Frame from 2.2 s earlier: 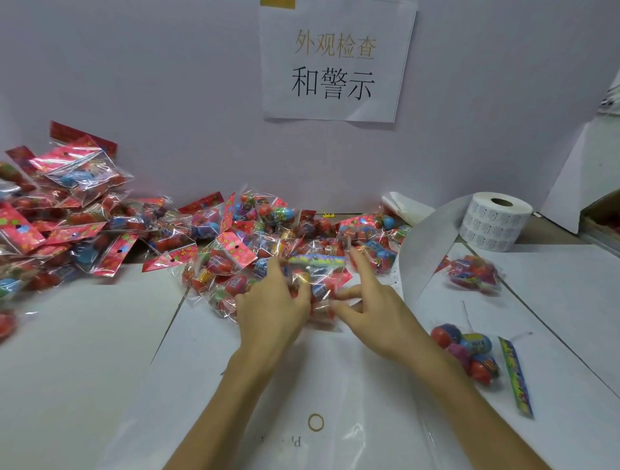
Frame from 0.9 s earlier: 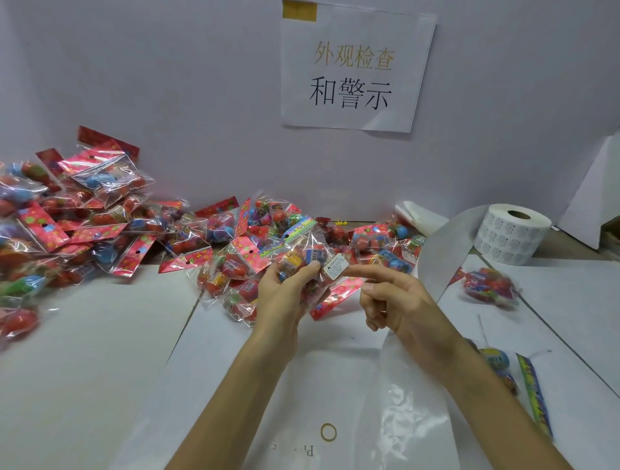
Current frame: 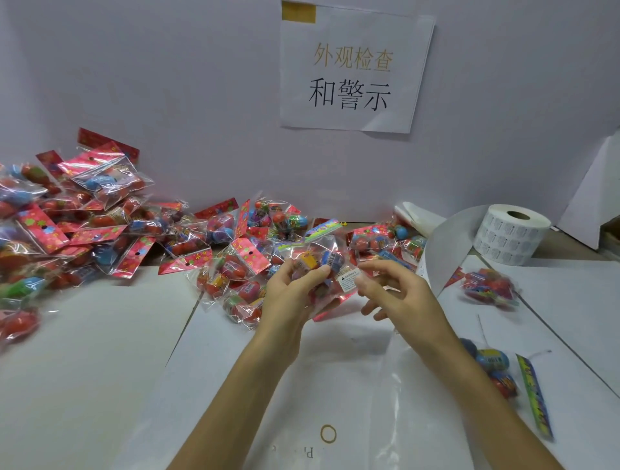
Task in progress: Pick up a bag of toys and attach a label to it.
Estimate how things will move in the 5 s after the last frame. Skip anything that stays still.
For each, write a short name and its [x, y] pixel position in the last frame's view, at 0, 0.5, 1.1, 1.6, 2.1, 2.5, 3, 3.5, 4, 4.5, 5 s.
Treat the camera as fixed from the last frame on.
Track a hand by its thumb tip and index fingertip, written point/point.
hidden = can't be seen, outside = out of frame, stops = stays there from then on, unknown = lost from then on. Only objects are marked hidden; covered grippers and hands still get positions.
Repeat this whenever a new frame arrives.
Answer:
toy bag with green-blue header: [318, 261] [328, 262] [335, 262] [337, 262] [340, 263] [335, 261] [338, 263] [337, 263] [338, 268] [343, 272] [362, 287]
small white label: [349, 280] [355, 289] [361, 283] [360, 283] [361, 281] [353, 272] [347, 272] [346, 275] [355, 295] [353, 301] [371, 328]
left hand: [329, 271]/[326, 264] [338, 273]/[333, 261] [353, 280]/[326, 252] [351, 276]/[330, 251] [365, 297]/[334, 249] [352, 295]/[330, 253] [363, 289]/[332, 251] [354, 296]/[329, 252] [355, 274]/[332, 255] [345, 278]/[333, 259] [369, 278]/[363, 270]
right hand: [359, 275]/[357, 265] [362, 274]/[356, 272] [371, 269]/[363, 278] [368, 269]/[363, 276] [371, 267]/[367, 276] [364, 287]/[362, 267] [359, 279]/[366, 261] [358, 289]/[364, 259] [365, 286]/[362, 261] [376, 264]/[373, 253] [370, 270]/[367, 264]

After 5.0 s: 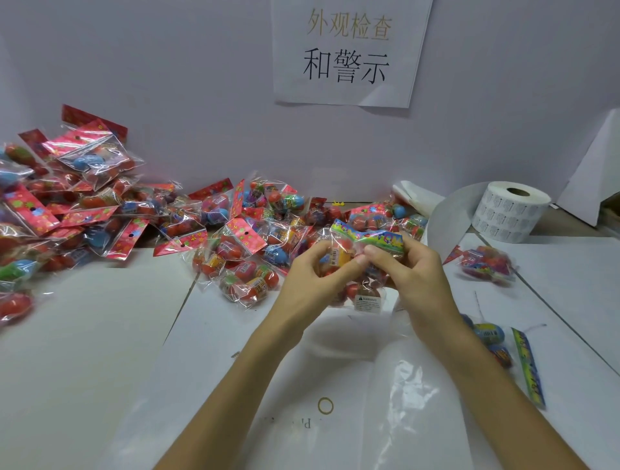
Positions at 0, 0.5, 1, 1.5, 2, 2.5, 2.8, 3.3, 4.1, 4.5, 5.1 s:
toy bag with green-blue header: [358, 264] [355, 274] [353, 271] [371, 266] [377, 283] [506, 205] hidden hidden hidden hidden hidden
toy bag with red header: hidden hidden hidden hidden hidden [332, 257] [332, 257] [332, 257] [345, 250] [357, 247] [357, 263]
small white label: [367, 303] [363, 317] [363, 310] [355, 306] [356, 316] hidden hidden hidden hidden hidden hidden
left hand: [365, 254]/[359, 246] [349, 254]/[357, 260] [342, 242]/[355, 253] [354, 252]/[353, 244] [366, 265]/[362, 256] [329, 239]/[337, 239] [331, 239]/[341, 244] [317, 250]/[326, 249] [338, 260]/[352, 267] [339, 237]/[347, 248] [359, 258]/[359, 255]
right hand: [367, 246]/[364, 240] [357, 256]/[363, 245] [363, 257]/[365, 244] [392, 239]/[385, 241] [370, 273]/[364, 254] [511, 188]/[512, 186] [578, 208]/[559, 202] [349, 217]/[356, 198] [355, 250]/[364, 214] [371, 249]/[386, 212] [355, 251]/[362, 232]

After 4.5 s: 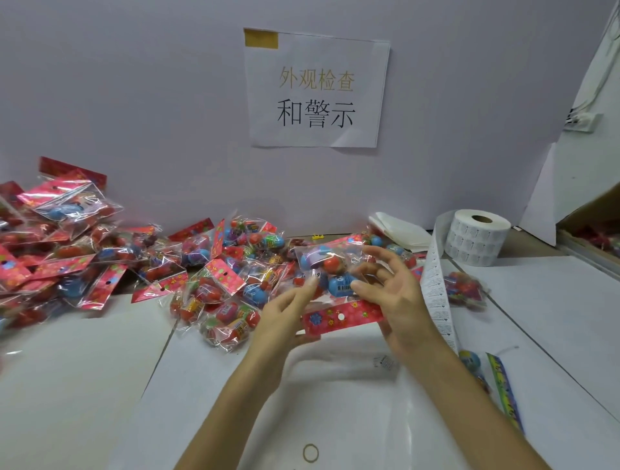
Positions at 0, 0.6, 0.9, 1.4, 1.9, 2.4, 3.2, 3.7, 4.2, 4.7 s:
toy bag with red header: [334, 285] [335, 302] [338, 304] [324, 315] [327, 295] [329, 285] [329, 285] [329, 279] [340, 295] [329, 289]
left hand: [317, 277]/[326, 285] [337, 296]/[337, 292] [344, 296]/[340, 287] [317, 281]/[312, 279] [321, 279]/[317, 279] [329, 286]/[337, 304] [324, 284]/[335, 298] [325, 284]/[338, 292] [303, 291]/[307, 265] [287, 268]/[302, 271]
right hand: [349, 285]/[360, 249] [333, 289]/[339, 269] [337, 291]/[345, 267] [324, 300]/[329, 265] [328, 291]/[320, 290] [337, 283]/[325, 285] [342, 279]/[329, 290] [340, 281]/[327, 283] [364, 258]/[330, 284] [347, 275]/[334, 283]

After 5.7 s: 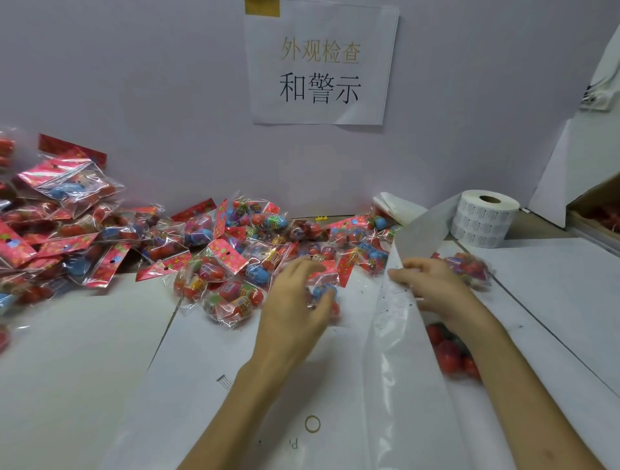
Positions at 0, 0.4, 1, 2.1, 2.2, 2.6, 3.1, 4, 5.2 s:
toy bag with red header: [323, 289] [317, 281] [317, 281] [317, 281] [317, 281] [317, 281] [317, 281] [317, 281] [337, 257]
small white label: hidden hidden hidden hidden hidden [344, 297] [327, 277] [341, 272] [367, 222]
white label backing strip on roll: [397, 296] [373, 296] [367, 301] [366, 304] [366, 304] [363, 305] [370, 302] [419, 287] [419, 287]
left hand: [334, 286]/[326, 263] [364, 301]/[355, 288] [346, 297]/[349, 295] [353, 300]/[354, 300] [350, 298]/[354, 300] [336, 291]/[344, 295] [313, 267]/[318, 269] [322, 279]/[328, 258] [315, 260]/[322, 265]
right hand: [387, 275]/[386, 271] [359, 303]/[351, 302] [356, 313]/[346, 313] [356, 318]/[344, 316] [356, 318]/[344, 317] [354, 319]/[343, 314] [373, 295]/[362, 290] [343, 271]/[343, 270] [338, 277]/[367, 226]

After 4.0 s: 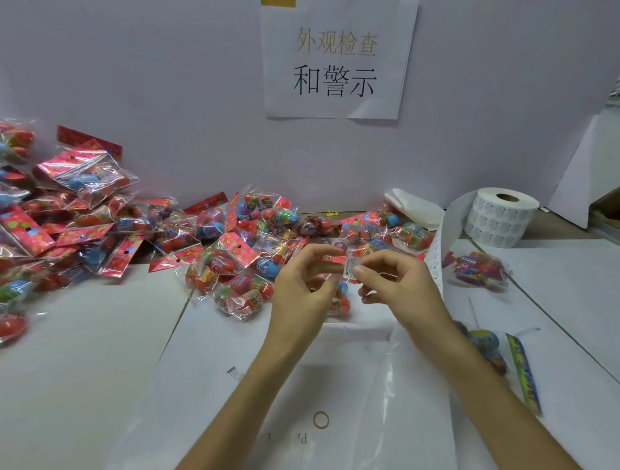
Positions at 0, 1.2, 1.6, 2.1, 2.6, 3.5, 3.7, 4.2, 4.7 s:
toy bag with red header: [332, 295] [350, 252] [306, 247] [288, 240] [287, 241] [280, 246] [278, 246] [326, 242] [325, 245]
small white label: [353, 267] [381, 217] [342, 232] [329, 248] [326, 255] [322, 254] [321, 254] [345, 277] [348, 277]
left hand: [333, 274]/[341, 253] [327, 254]/[333, 260] [318, 259]/[315, 256] [310, 254]/[308, 247] [311, 254]/[303, 247] [310, 260]/[304, 255] [308, 261]/[303, 253] [339, 267]/[332, 250] [347, 274]/[331, 252]
right hand: [355, 267]/[355, 266] [350, 273]/[380, 221] [353, 275]/[346, 236] [351, 281]/[330, 253] [348, 280]/[333, 254] [339, 286]/[329, 246] [341, 288]/[338, 244] [346, 263]/[353, 258] [353, 261]/[348, 267]

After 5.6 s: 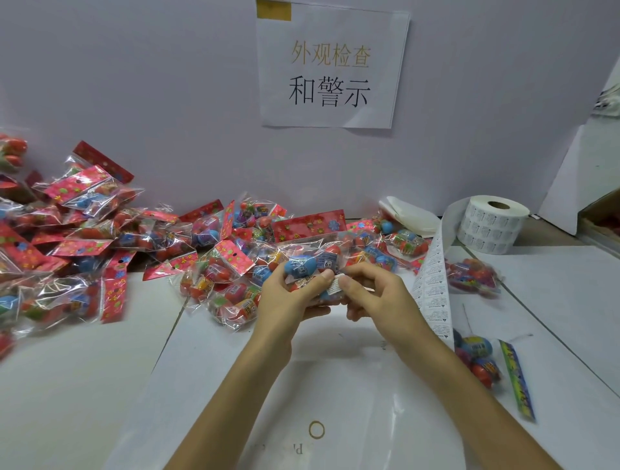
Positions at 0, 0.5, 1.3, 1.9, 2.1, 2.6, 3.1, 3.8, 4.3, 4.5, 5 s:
toy bag with red header: [313, 257] [316, 254] [350, 276] [356, 271] [341, 271] [366, 295] outside hidden hidden hidden hidden
toy bag with red header: [376, 257] [376, 257] [376, 257] [376, 257] [376, 257] [376, 257] [376, 257] [366, 258] [344, 258] [343, 257] [313, 271]
small white label: [335, 285] [344, 282] [359, 319] [334, 303] [315, 296] [327, 302] hidden hidden hidden hidden hidden
left hand: [331, 271]/[318, 261] [347, 286]/[321, 258] [355, 309]/[347, 285] [337, 276]/[317, 266] [317, 265]/[299, 260] [335, 275]/[330, 264] [315, 265]/[328, 268] [312, 289]/[318, 284] [312, 279]/[324, 291] [306, 265]/[326, 285] [302, 261]/[309, 267]
right hand: [339, 275]/[336, 274] [346, 270]/[341, 272] [355, 261]/[352, 261] [362, 270]/[365, 261] [355, 280]/[358, 259] [366, 269]/[358, 269] outside/[601, 192] [367, 270]/[373, 245] [369, 248]/[359, 254] [364, 262]/[356, 249] [338, 286]/[328, 275]

